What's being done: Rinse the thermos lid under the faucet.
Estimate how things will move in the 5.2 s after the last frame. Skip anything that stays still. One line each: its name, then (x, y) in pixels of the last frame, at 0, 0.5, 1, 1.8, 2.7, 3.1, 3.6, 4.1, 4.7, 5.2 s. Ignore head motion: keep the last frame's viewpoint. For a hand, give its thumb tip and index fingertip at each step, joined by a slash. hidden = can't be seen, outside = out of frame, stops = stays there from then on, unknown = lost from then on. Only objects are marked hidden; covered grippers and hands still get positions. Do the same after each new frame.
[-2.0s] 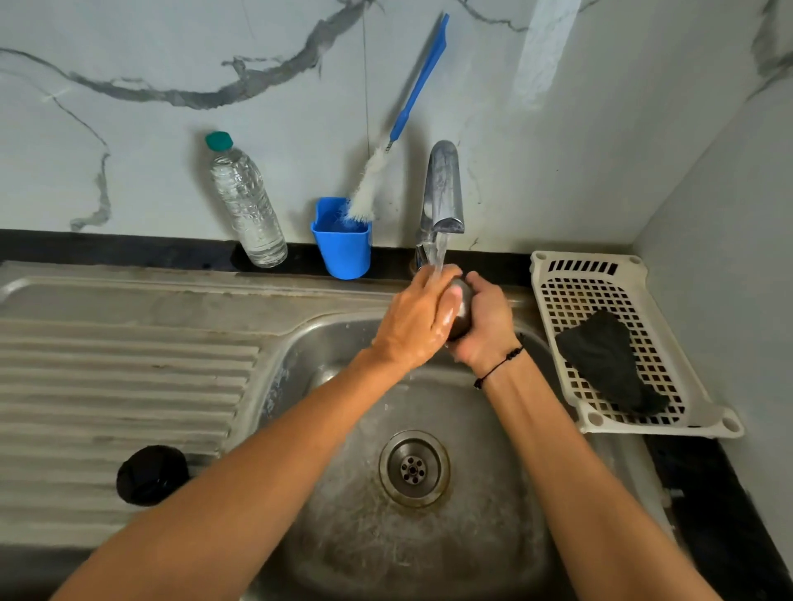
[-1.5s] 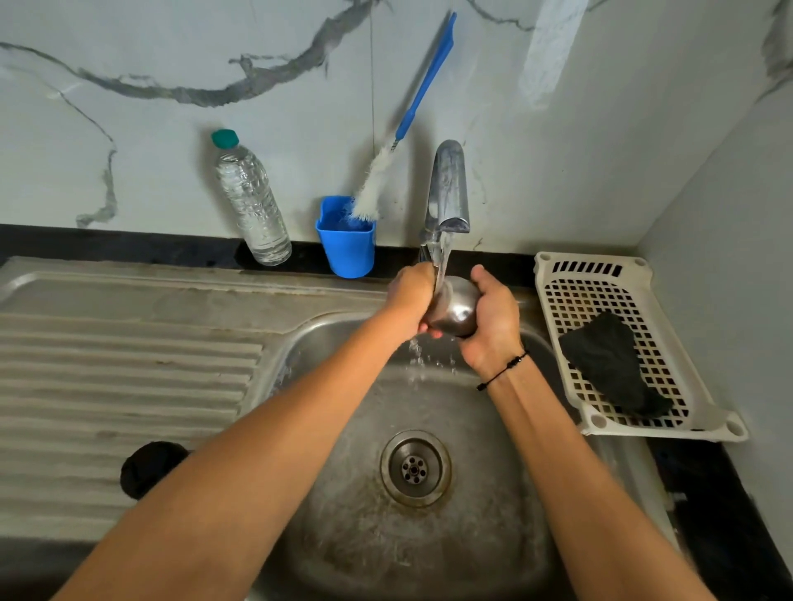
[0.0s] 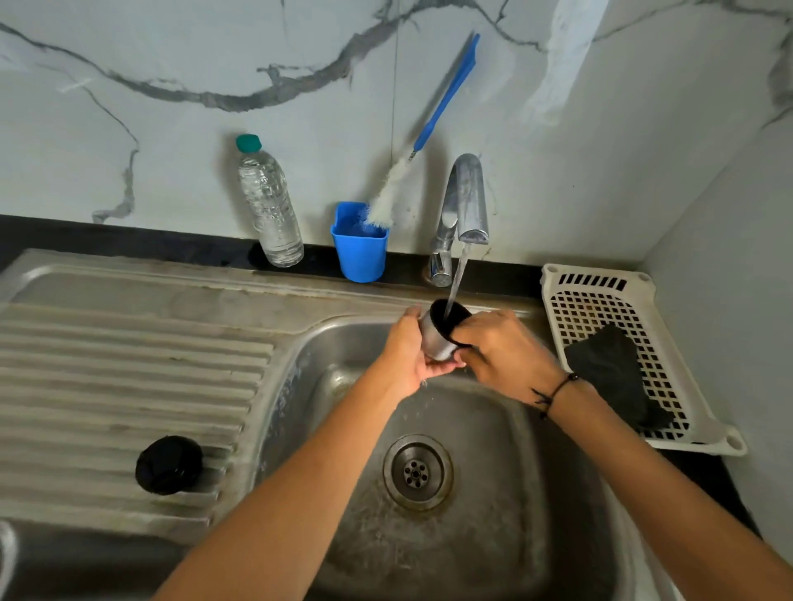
steel thermos cup lid: (442, 330) (445, 324) (448, 341) (444, 326) (444, 319) (433, 337) (444, 324) (450, 318) (468, 343) (465, 331)
left hand: (423, 310)/(442, 318) (388, 348)/(415, 365) (398, 367)/(421, 381) (399, 366)/(420, 376) (398, 383)/(419, 385) (403, 389)/(426, 388) (447, 360)/(452, 365) (415, 326)/(434, 323) (479, 298)/(465, 317) (466, 307)/(461, 300)
right hand: (463, 357)/(455, 356) (467, 356)/(443, 343) (459, 364)/(446, 353) (460, 353)/(449, 349) (464, 347)/(447, 349) (445, 356)/(437, 355) (467, 327)/(460, 330) (470, 317)/(461, 319) (485, 315)/(459, 319) (479, 305)/(440, 304)

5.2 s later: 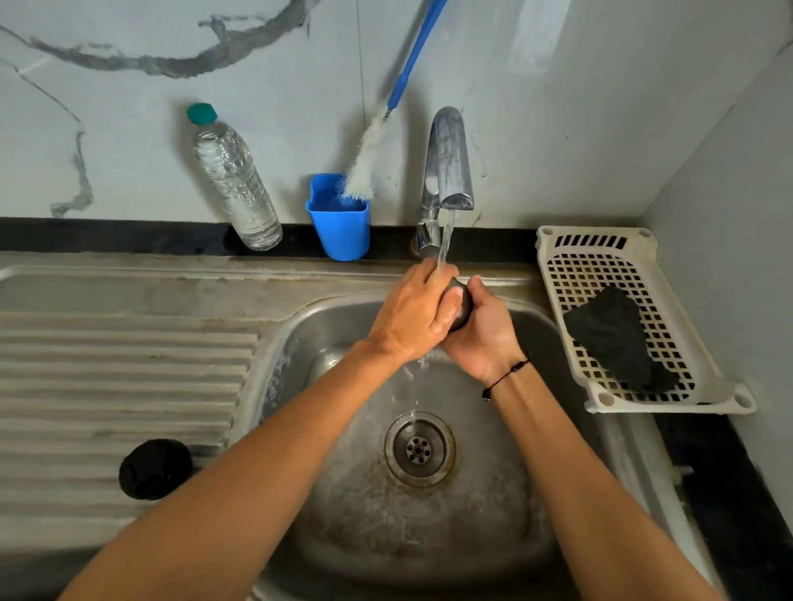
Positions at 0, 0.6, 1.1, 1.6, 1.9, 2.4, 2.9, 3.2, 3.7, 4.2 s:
steel thermos cup lid: (457, 305) (451, 280) (429, 286) (436, 284) (434, 315) (439, 296) (431, 306) (411, 313) (336, 394) (290, 413)
left hand: (457, 280)/(451, 272) (458, 282)/(457, 264) (409, 278)/(432, 291) (382, 313)/(404, 332) (387, 333)/(408, 349) (386, 345)/(407, 361) (377, 354)/(394, 370) (378, 346)/(398, 369) (349, 374)/(318, 356) (270, 412)/(245, 369)
right hand: (471, 276)/(430, 278) (468, 260)/(424, 260) (408, 303)/(408, 311) (453, 330)/(426, 315) (449, 338)/(425, 329) (459, 350)/(438, 334) (441, 342)/(429, 331) (420, 338)/(404, 330) (349, 434)/(344, 343) (278, 451)/(279, 375)

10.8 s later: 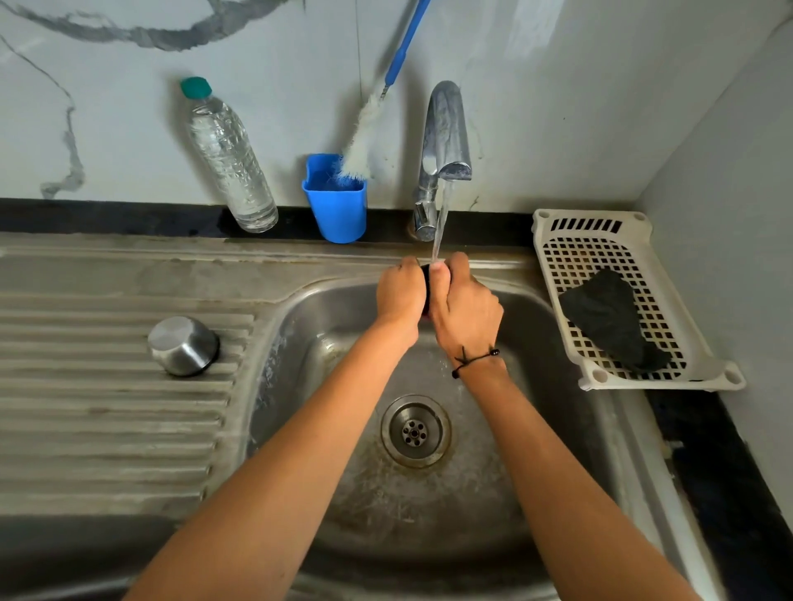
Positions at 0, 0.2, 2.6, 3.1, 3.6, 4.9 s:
black thermos stopper: (426, 289) (426, 269) (432, 285) (461, 269) (455, 286) (432, 308)
left hand: (406, 264)/(429, 277) (398, 249)/(417, 267) (443, 258)/(452, 292) (465, 261)/(451, 257) (463, 250)/(454, 291) (385, 335)/(406, 328)

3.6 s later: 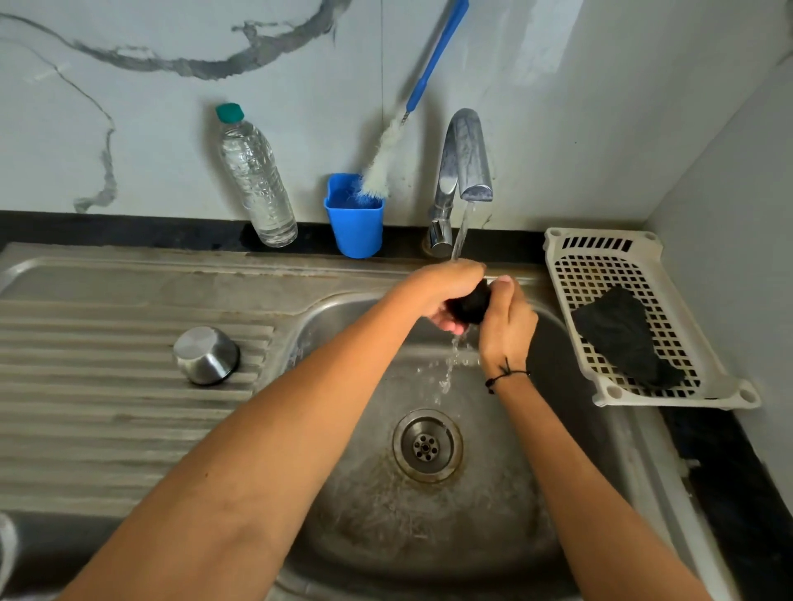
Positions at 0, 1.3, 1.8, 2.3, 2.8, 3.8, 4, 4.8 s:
black thermos stopper: (470, 301) (449, 322) (453, 325) (448, 317) (464, 311) (447, 334) (448, 334) (445, 326)
left hand: (478, 266)/(469, 306) (402, 348)/(423, 341) (404, 349)/(418, 345) (401, 353)/(414, 349) (406, 353)/(419, 350) (405, 354)/(416, 351) (407, 355)/(418, 352) (410, 352)/(418, 344)
right hand: (495, 279)/(482, 290) (470, 320)/(446, 285) (473, 333)/(454, 297) (463, 336)/(456, 298) (460, 321)/(473, 296) (431, 320)/(465, 312) (433, 318)/(464, 309) (431, 314)/(460, 306)

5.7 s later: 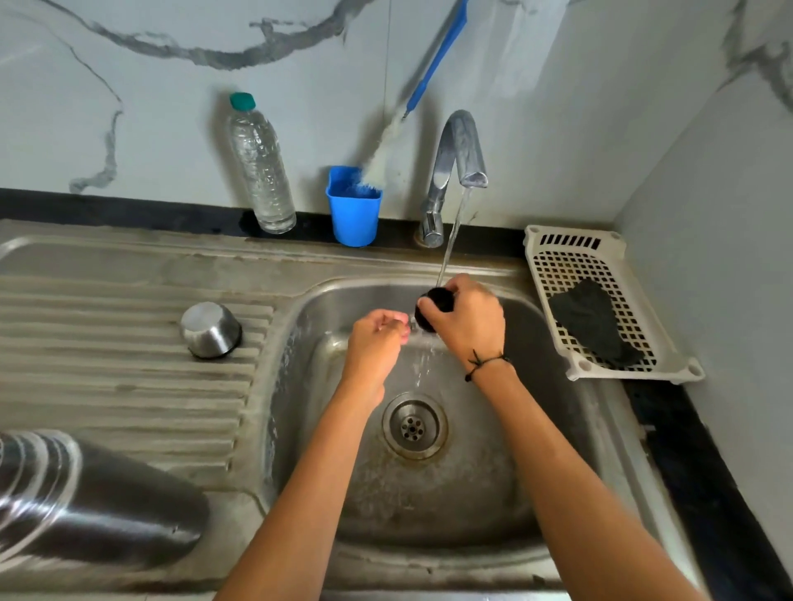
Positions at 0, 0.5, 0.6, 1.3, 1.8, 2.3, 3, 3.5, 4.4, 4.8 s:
black thermos stopper: (435, 309) (442, 304) (432, 318) (435, 312) (436, 299) (440, 300) (443, 292) (410, 319) (399, 330) (449, 277)
left hand: (400, 326)/(410, 320) (398, 328)/(410, 324) (401, 332)/(412, 326) (403, 330)/(413, 326) (396, 331)/(406, 326) (399, 330)/(409, 326) (397, 335)/(407, 331) (382, 326)/(397, 321) (366, 337)/(378, 321) (401, 336)/(412, 305)
right hand: (424, 294)/(446, 291) (430, 297)/(451, 290) (423, 302)/(443, 295) (422, 293)/(445, 290) (426, 286)/(449, 282) (428, 288)/(451, 284) (433, 280)/(456, 280) (423, 330)/(431, 321) (383, 358)/(395, 305) (433, 295)/(455, 259)

